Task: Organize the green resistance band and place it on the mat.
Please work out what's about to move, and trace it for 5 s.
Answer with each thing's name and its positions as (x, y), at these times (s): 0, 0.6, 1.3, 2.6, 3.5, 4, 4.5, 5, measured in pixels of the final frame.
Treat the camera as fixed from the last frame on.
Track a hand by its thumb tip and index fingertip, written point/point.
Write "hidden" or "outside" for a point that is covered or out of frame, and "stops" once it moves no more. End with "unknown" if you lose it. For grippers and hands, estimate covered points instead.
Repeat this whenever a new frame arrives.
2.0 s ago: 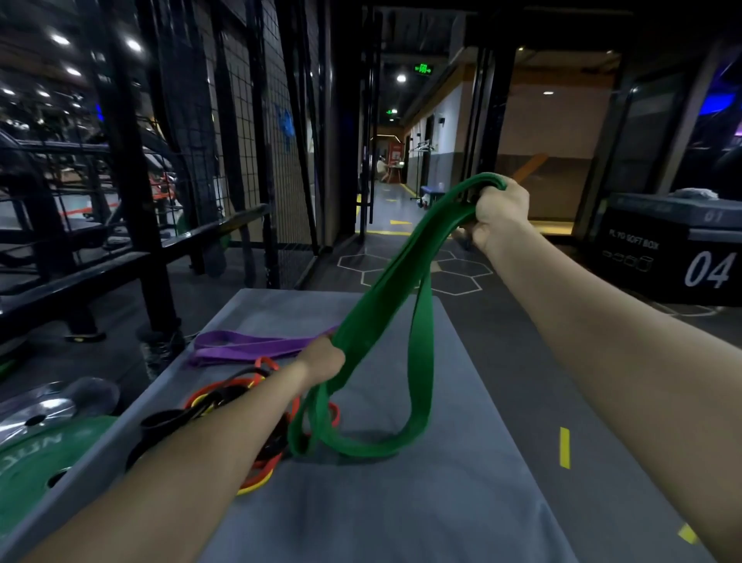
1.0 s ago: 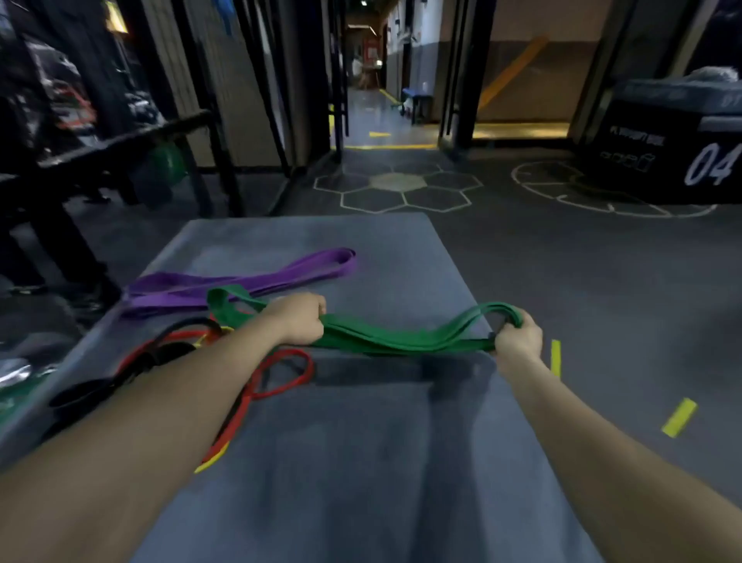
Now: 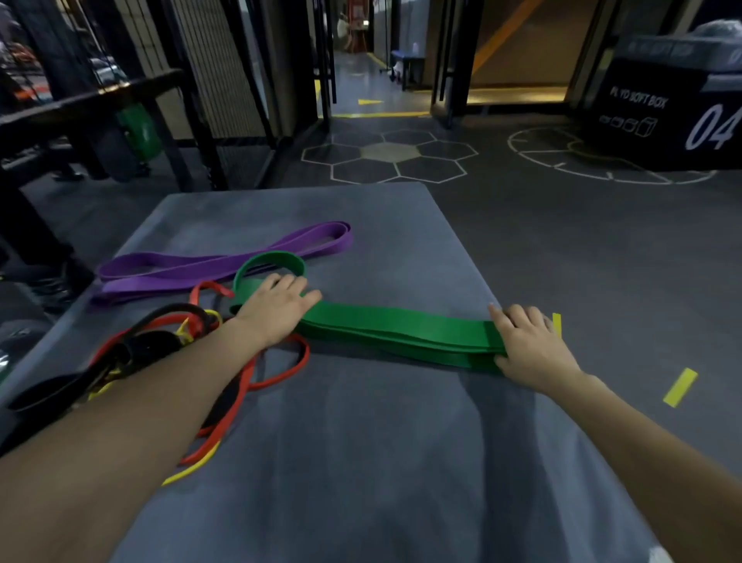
green resistance band: (388, 329) (359, 317) (359, 334) (334, 322) (348, 317) (339, 341) (353, 326) (348, 332)
left hand: (290, 310)/(298, 312) (269, 287)/(298, 266) (266, 274)/(275, 233) (193, 295)/(200, 272) (195, 276)/(209, 297) (200, 304)/(170, 305) (175, 293)/(172, 300) (193, 288)/(193, 306)
right hand: (498, 352)/(493, 301) (360, 319)/(351, 275) (289, 253)/(300, 246) (275, 256)/(286, 250) (282, 275)/(286, 243) (280, 277)/(296, 277) (208, 283)/(234, 268) (194, 332)/(215, 296)

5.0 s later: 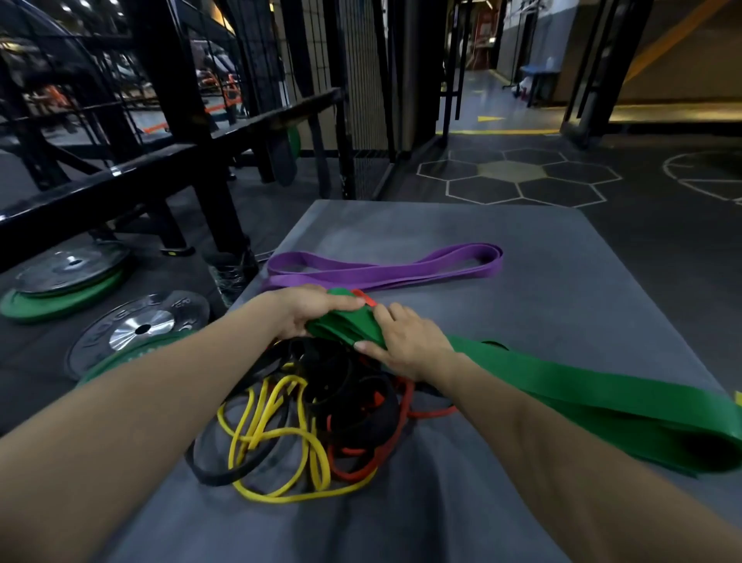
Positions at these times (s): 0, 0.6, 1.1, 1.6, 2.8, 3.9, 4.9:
green resistance band: (510, 374) (487, 375) (501, 383) (490, 271) (502, 305) (479, 302) (479, 302)
purple resistance band: (383, 274) (383, 274) (383, 274) (383, 274) (383, 274) (399, 268) (408, 273)
left hand: (363, 298)/(357, 315) (352, 311)/(332, 304) (357, 310)/(339, 306) (360, 222)/(332, 225) (382, 279)/(357, 280) (336, 274)/(348, 265) (334, 291)/(342, 267)
right hand: (357, 342)/(375, 308) (622, 381)/(626, 376) (713, 455)/(728, 423) (702, 286)/(698, 270) (413, 301)/(408, 277) (425, 271)/(420, 243) (440, 282)/(419, 269)

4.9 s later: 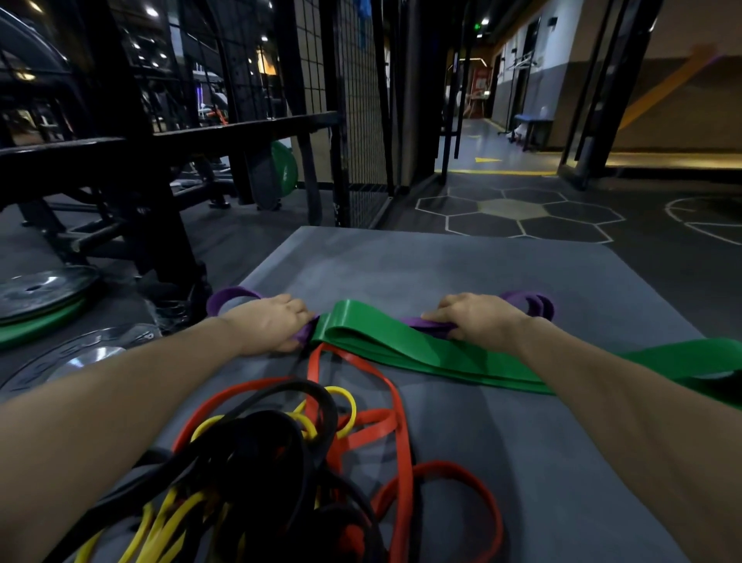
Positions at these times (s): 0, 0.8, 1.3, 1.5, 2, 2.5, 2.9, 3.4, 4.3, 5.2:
purple resistance band: (406, 323) (416, 307) (398, 300) (396, 272) (400, 257) (401, 295) (400, 290) (407, 285) (387, 282) (388, 285)
left hand: (306, 337)/(320, 306) (307, 285)/(324, 273) (290, 289)/(312, 278) (302, 261)/(330, 235) (322, 249)/(338, 228) (313, 288)/(331, 279) (312, 275)/(322, 272) (310, 306)/(336, 272) (312, 289)/(316, 273) (307, 300)/(311, 277)
right hand: (448, 330)/(419, 311) (444, 307)/(432, 291) (449, 297)/(428, 275) (458, 281)/(438, 252) (473, 255)/(452, 227) (480, 294)/(456, 277) (491, 290)/(468, 252) (495, 311)/(475, 282) (433, 298)/(430, 290) (440, 304)/(435, 286)

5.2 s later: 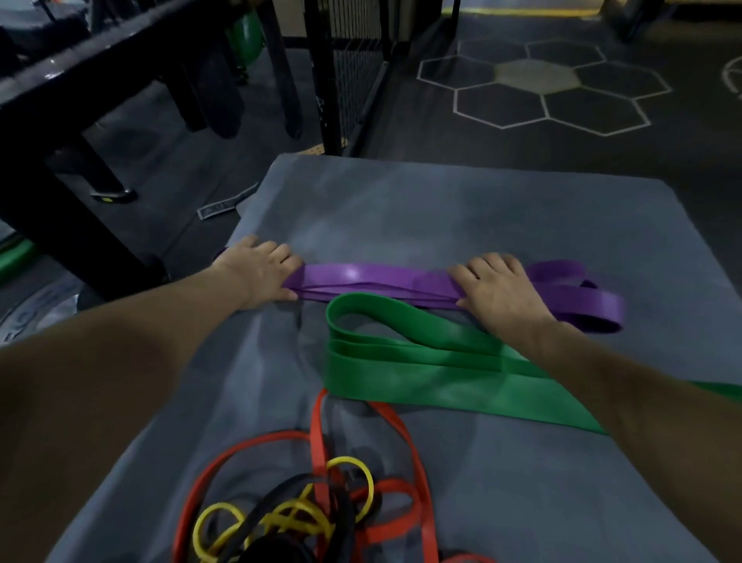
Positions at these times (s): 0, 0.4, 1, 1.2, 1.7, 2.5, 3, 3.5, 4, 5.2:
green resistance band: (510, 385) (510, 385) (510, 385) (510, 385) (533, 393) (529, 363) (528, 366) (532, 370) (528, 368) (566, 383)
purple resistance band: (400, 283) (400, 287) (414, 290) stops
left hand: (299, 291)/(300, 254) (297, 292)/(318, 257) (331, 295)/(347, 268) (326, 293)/(342, 278) (373, 351)/(367, 331) (394, 309)/(375, 311) (362, 343)/(346, 316) (360, 343)/(342, 322) (359, 321)/(353, 294) (401, 378)/(415, 349)
right hand: (462, 301)/(456, 275) (463, 298)/(452, 270) (462, 307)/(454, 266) (467, 298)/(458, 268) (512, 343)/(499, 315) (502, 337)/(482, 312) (500, 353)/(507, 322) (503, 351)/(510, 332) (509, 345)/(513, 322) (523, 382)/(507, 346)

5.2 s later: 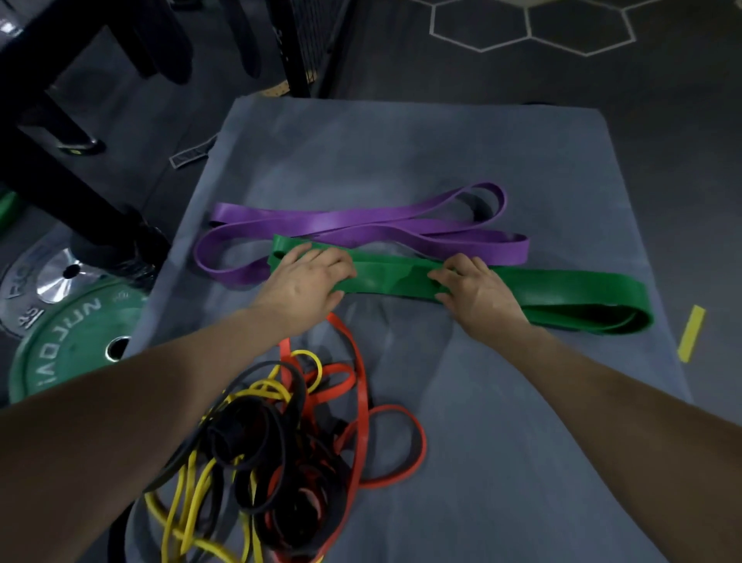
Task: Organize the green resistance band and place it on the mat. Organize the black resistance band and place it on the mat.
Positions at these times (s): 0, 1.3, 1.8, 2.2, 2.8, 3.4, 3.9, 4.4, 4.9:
black resistance band: (267, 459) (194, 450) hidden hidden hidden hidden hidden hidden hidden
left hand: (341, 292)/(354, 270) (105, 487)/(93, 465) unknown
right hand: (438, 291)/(430, 265) (286, 395)/(300, 386) unknown

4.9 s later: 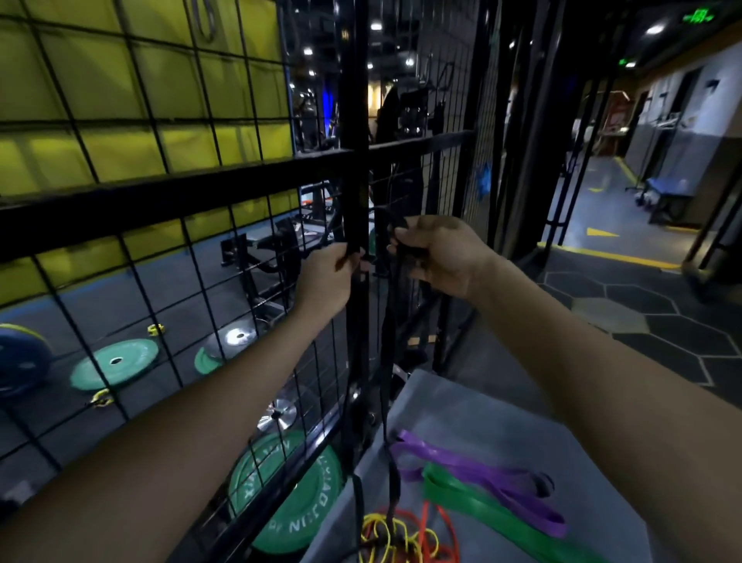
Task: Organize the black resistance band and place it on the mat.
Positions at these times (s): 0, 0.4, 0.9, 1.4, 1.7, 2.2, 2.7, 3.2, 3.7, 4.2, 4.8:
black resistance band: (388, 371) (419, 361) (403, 321) (388, 346) (379, 358) (393, 358) (466, 379) (378, 416) (423, 384) (420, 336) (442, 342)
thin yellow resistance band: (392, 542) (392, 542) (392, 542) (392, 542) (392, 542) (392, 542) (392, 542) (405, 552) (417, 541) (429, 497) (425, 512)
left hand: (353, 254)/(370, 263) (342, 222)/(346, 240) (359, 155)/(350, 168) (360, 178)/(357, 183) (361, 181)/(366, 186) (376, 405)/(367, 400) (344, 366)/(343, 362) (378, 291)/(380, 300) (389, 282)/(393, 284) (437, 280)/(443, 279) (461, 353)/(457, 342)
right hand: (395, 234)/(389, 230) (426, 221)/(407, 233) (379, 220)/(377, 209) (360, 246)/(355, 243) (351, 294)/(353, 295) (415, 242)/(412, 237) (461, 302)/(459, 305) (425, 342)/(454, 356) (412, 282)/(408, 270) (447, 194)/(443, 189) (520, 203)/(521, 194)

